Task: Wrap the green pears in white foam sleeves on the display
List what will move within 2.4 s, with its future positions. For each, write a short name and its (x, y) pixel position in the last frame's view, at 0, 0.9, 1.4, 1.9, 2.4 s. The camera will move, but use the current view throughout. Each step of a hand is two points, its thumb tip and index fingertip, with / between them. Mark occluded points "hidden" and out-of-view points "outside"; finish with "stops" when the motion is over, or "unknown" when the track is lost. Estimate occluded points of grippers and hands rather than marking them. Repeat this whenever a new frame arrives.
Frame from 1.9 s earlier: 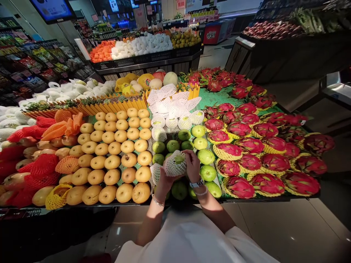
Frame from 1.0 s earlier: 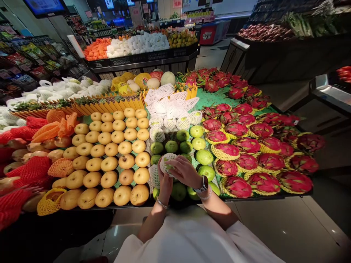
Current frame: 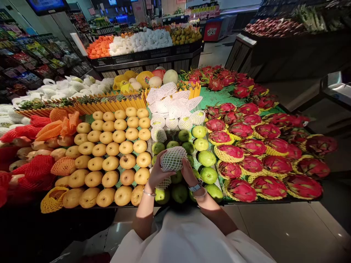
green pear: (173, 159) (171, 129) (172, 133) stops
white foam sleeve: (173, 159) (171, 128) (172, 132) stops
white foam sleeve: hidden hidden hidden (167, 119) (174, 169)
left hand: (176, 172)/(167, 151) (175, 134)/(174, 123) (173, 117)/(170, 110) (168, 117)/(166, 118) (173, 177)/(168, 177)

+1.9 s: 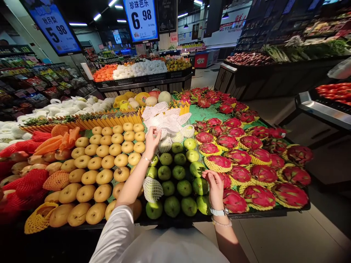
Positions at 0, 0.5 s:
white foam sleeve: (159, 132) (165, 178)
left hand: (160, 131)/(158, 132) (164, 187)/(160, 188)
right hand: (208, 173)/(205, 172) (162, 188)/(163, 180)

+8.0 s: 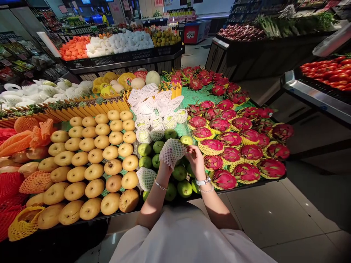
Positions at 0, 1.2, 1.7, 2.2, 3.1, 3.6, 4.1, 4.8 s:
green pear: (173, 150) (198, 156) (186, 158) (187, 156) (168, 162) (167, 167) (174, 147) (183, 130)
white foam sleeve: (172, 153) (198, 162) (186, 161) (185, 157) (168, 162) (166, 167) (174, 147) (183, 130)
right hand: (185, 151)/(186, 147) (187, 150)/(185, 147) (200, 152)/(183, 149) (203, 155)/(197, 149) (176, 164)/(175, 160) (177, 156)/(173, 156) (175, 144)/(180, 133) (178, 133)/(181, 122)

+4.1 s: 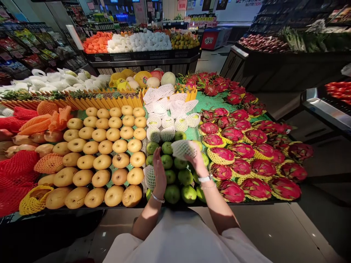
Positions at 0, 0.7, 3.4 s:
green pear: (184, 150) (193, 133) (195, 134)
white foam sleeve: (184, 150) (193, 133) (195, 135)
left hand: (157, 159)/(158, 150) (146, 163)/(145, 159) (153, 163)/(152, 165)
right hand: (186, 146)/(192, 136) (189, 136)/(192, 125) (176, 167)/(181, 155)

